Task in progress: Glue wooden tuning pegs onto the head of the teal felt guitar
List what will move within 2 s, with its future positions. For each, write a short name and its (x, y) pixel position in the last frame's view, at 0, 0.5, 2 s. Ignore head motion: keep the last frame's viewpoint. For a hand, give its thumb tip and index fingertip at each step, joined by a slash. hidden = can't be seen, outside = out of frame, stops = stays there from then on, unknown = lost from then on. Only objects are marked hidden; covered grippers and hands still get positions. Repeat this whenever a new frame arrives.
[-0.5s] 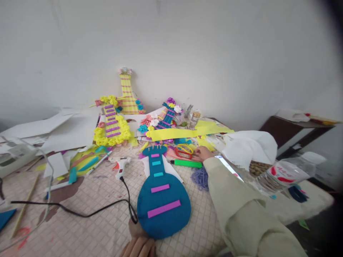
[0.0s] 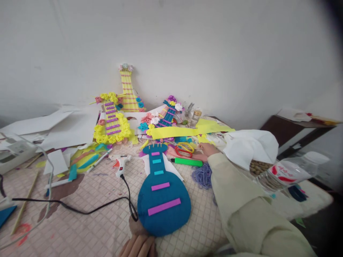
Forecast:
small wooden stick: hidden (188, 136) (172, 250)
right hand: (199, 149)/(200, 146) (193, 141)/(191, 142) (187, 245)/outside

